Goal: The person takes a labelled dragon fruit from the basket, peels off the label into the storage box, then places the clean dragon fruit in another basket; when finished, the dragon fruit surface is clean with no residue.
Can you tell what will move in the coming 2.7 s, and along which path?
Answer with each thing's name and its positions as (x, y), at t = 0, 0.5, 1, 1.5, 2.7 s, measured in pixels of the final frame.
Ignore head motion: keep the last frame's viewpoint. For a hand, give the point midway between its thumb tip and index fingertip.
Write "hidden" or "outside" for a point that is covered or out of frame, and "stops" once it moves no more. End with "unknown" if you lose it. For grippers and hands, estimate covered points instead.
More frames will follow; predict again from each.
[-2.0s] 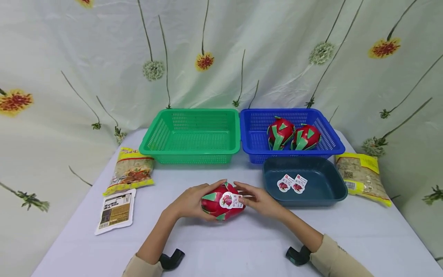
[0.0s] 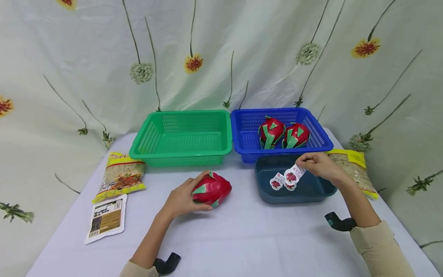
red dragon fruit: (211, 190) (211, 189) (211, 190) (212, 189) (292, 134)
left hand: (202, 189) (202, 189) (202, 189) (202, 188) (279, 128)
right hand: (286, 163) (287, 175) (286, 173) (286, 179) (309, 138)

